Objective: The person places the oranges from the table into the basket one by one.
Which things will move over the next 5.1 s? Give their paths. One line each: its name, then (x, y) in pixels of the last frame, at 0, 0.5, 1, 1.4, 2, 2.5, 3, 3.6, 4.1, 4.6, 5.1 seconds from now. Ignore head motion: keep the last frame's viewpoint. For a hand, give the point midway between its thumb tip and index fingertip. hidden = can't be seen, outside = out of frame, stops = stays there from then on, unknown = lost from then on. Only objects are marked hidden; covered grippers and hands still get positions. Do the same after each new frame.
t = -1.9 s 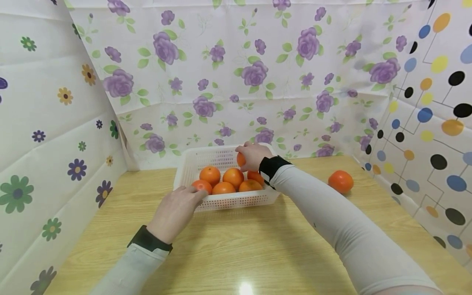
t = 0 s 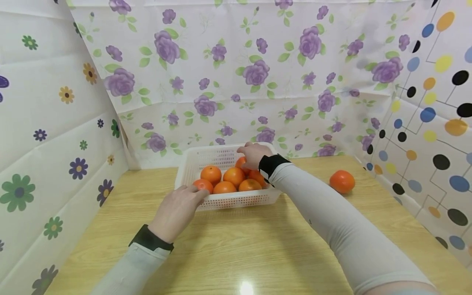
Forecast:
right hand: (237, 159) (239, 158) (239, 158) (239, 158) (240, 159) (241, 160) (242, 162) (244, 164) (248, 166) (258, 168) (268, 168)

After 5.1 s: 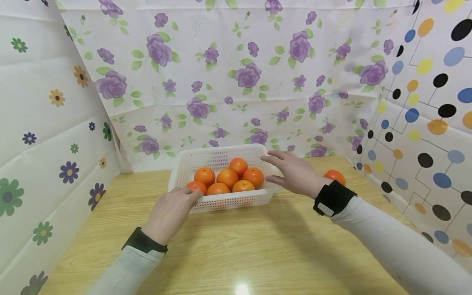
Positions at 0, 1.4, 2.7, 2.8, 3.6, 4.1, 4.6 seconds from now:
right hand: (261, 168) (296, 165) (321, 165) (322, 165) (325, 167) (324, 171) (321, 174)

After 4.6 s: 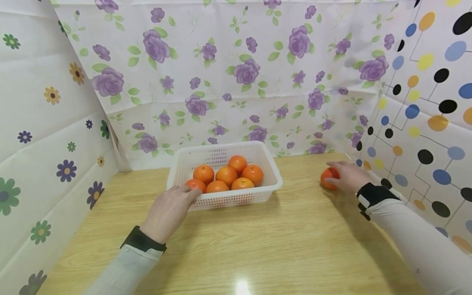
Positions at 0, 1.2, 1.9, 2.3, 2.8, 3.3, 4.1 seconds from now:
orange: (330, 178) (328, 177) (327, 177) (327, 177) (328, 177) (328, 175) (321, 174)
right hand: (321, 171) (318, 175) (318, 175) (317, 175) (319, 176) (318, 174) (311, 173)

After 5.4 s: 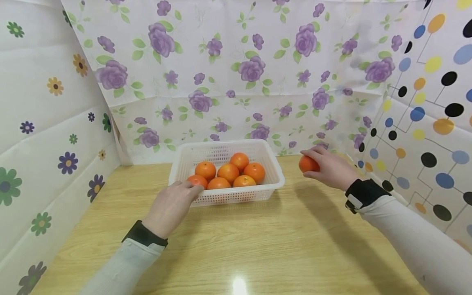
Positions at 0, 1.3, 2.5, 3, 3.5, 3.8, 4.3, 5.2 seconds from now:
orange: (308, 165) (293, 154) (273, 148) (262, 147) (254, 147) (246, 147) (240, 147) (228, 148)
right hand: (298, 164) (282, 155) (264, 149) (252, 148) (245, 148) (238, 148) (232, 148) (220, 148)

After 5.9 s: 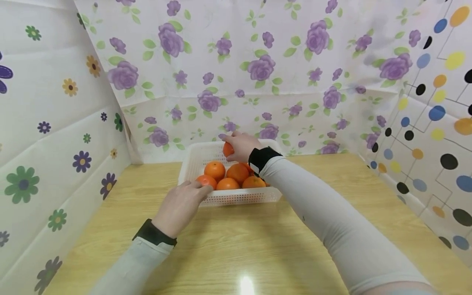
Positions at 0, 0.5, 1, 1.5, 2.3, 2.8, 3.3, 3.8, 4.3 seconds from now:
orange: (229, 150) (227, 152) (227, 153) (227, 154) (227, 155) (227, 155) (225, 159) stops

